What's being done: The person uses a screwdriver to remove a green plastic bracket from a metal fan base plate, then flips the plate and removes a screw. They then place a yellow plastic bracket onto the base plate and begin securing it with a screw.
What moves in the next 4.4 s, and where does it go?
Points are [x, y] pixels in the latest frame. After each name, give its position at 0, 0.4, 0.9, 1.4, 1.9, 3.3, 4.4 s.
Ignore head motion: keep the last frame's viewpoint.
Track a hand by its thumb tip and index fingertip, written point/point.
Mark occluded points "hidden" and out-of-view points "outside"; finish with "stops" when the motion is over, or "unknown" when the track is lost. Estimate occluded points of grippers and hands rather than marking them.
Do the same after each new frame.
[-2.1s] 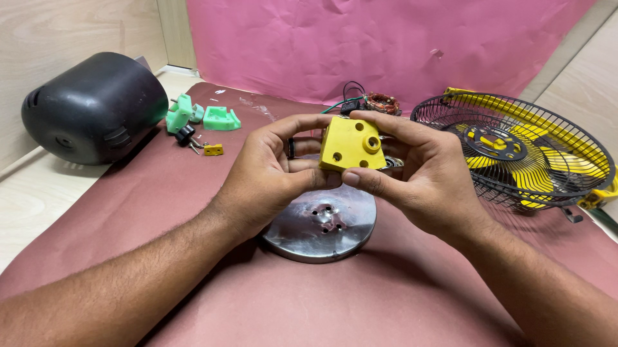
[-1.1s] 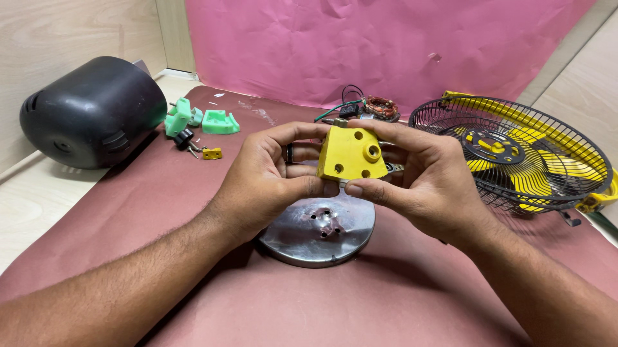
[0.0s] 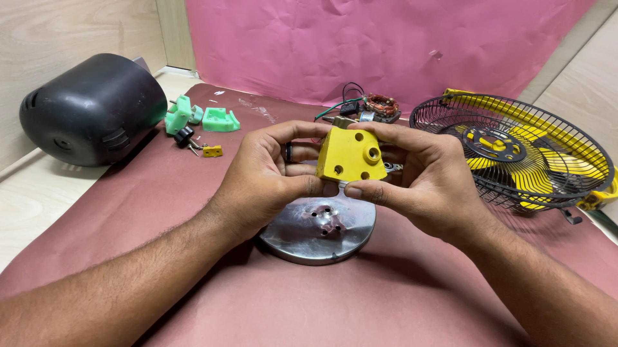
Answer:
yellow plastic bracket: [351, 155] [351, 156] [351, 157] [347, 166] [342, 170] [319, 197] [317, 202]
left hand: [333, 182]/[336, 134] [333, 182]/[336, 135] [330, 186]/[336, 138] [331, 167]/[334, 145] [338, 170]/[333, 151] [322, 196]/[318, 177] [320, 202]/[316, 183]
right hand: [354, 190]/[351, 128] [354, 193]/[351, 131] [353, 193]/[350, 135] [348, 199]/[346, 141] [342, 203]/[342, 143] [301, 143]/[302, 138] [264, 131]/[262, 126]

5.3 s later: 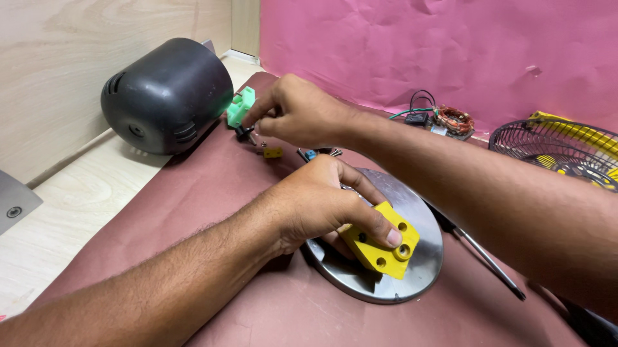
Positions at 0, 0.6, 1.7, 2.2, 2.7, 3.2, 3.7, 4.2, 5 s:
yellow plastic bracket: [383, 240] [386, 231] [371, 191] [373, 192] [377, 195] [386, 198] [394, 204] [400, 208] [398, 207]
small metal screw: [254, 136] [406, 134] [374, 202] [375, 200] [379, 205] [378, 207] [383, 213] stops
black-handled flat screwdriver: [572, 310] [572, 310] [572, 310] [572, 310] [572, 310] [572, 310] [589, 271] outside [474, 160]
left hand: [390, 240]/[380, 212] [395, 227]/[387, 208] [378, 173]/[353, 173] [381, 177]/[354, 177] [385, 180]/[357, 176] [394, 185]/[370, 178] [401, 192]/[379, 185] [409, 198]/[387, 191] [406, 197]/[383, 190]
right hand: [262, 131]/[250, 127] [427, 149]/[419, 128] [385, 210]/[389, 191] [381, 209]/[394, 194] [397, 208]/[407, 190] [569, 307]/[581, 263] [615, 306]/outside outside [481, 181]/[507, 150]

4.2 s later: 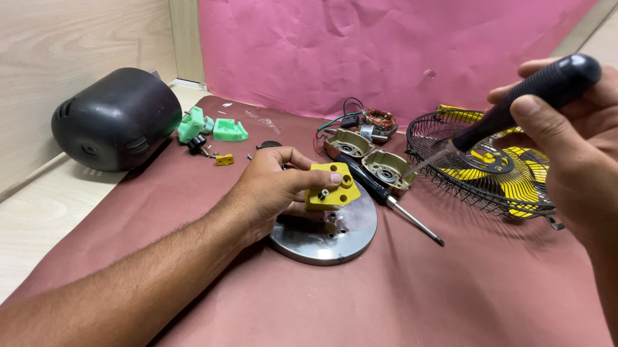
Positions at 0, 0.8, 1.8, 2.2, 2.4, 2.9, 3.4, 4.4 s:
small metal screw: [323, 194] [323, 193] [322, 192] [322, 193] [322, 193] [319, 190] [318, 189] [330, 179]
black-handled flat screwdriver: [478, 132] [375, 140] [290, 140] stops
black-handled Phillips screwdriver: [384, 197] [384, 197] [384, 197] [384, 197] [389, 198] [401, 189] [413, 126] [411, 99]
left hand: [335, 176]/[321, 175] [333, 176]/[318, 175] [332, 176]/[315, 172] [333, 176]/[316, 173] [333, 175]/[315, 172] [334, 173]/[320, 171] [331, 171]/[316, 169] [325, 166]/[315, 170]
right hand: [523, 103]/[525, 76] [394, 159]/[408, 134] [367, 188]/[359, 158] [358, 182]/[355, 159] [351, 177]/[362, 162] [350, 172]/[361, 150] [408, 69]/[402, 46] [423, 73]/[440, 29]

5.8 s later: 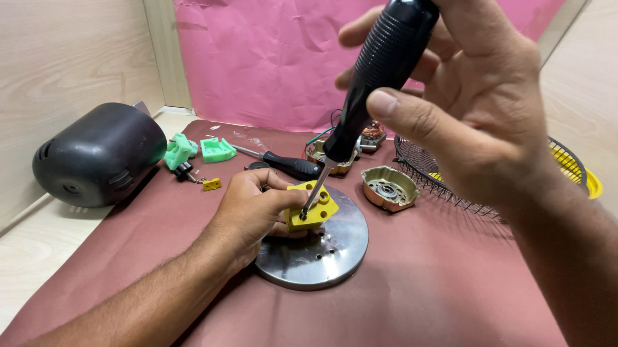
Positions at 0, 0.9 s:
small metal screw: [303, 214] [300, 231]
black-handled Phillips screwdriver: [350, 130] [362, 153]
right hand: [364, 102]/outside [396, 124]/outside

